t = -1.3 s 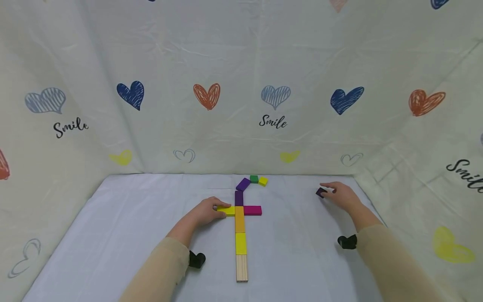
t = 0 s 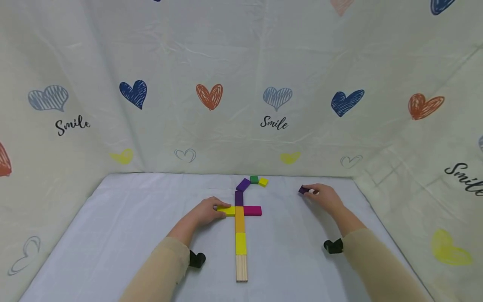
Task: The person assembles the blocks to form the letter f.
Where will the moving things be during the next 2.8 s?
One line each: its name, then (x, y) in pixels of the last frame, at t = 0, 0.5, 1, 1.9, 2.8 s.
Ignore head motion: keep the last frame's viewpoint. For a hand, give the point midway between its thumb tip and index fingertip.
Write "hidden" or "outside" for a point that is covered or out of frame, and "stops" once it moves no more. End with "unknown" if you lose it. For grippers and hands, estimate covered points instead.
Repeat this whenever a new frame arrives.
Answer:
small dark purple block: (303, 190) (288, 189) (272, 190) stops
right hand: (312, 191) (296, 190) (279, 192) stops

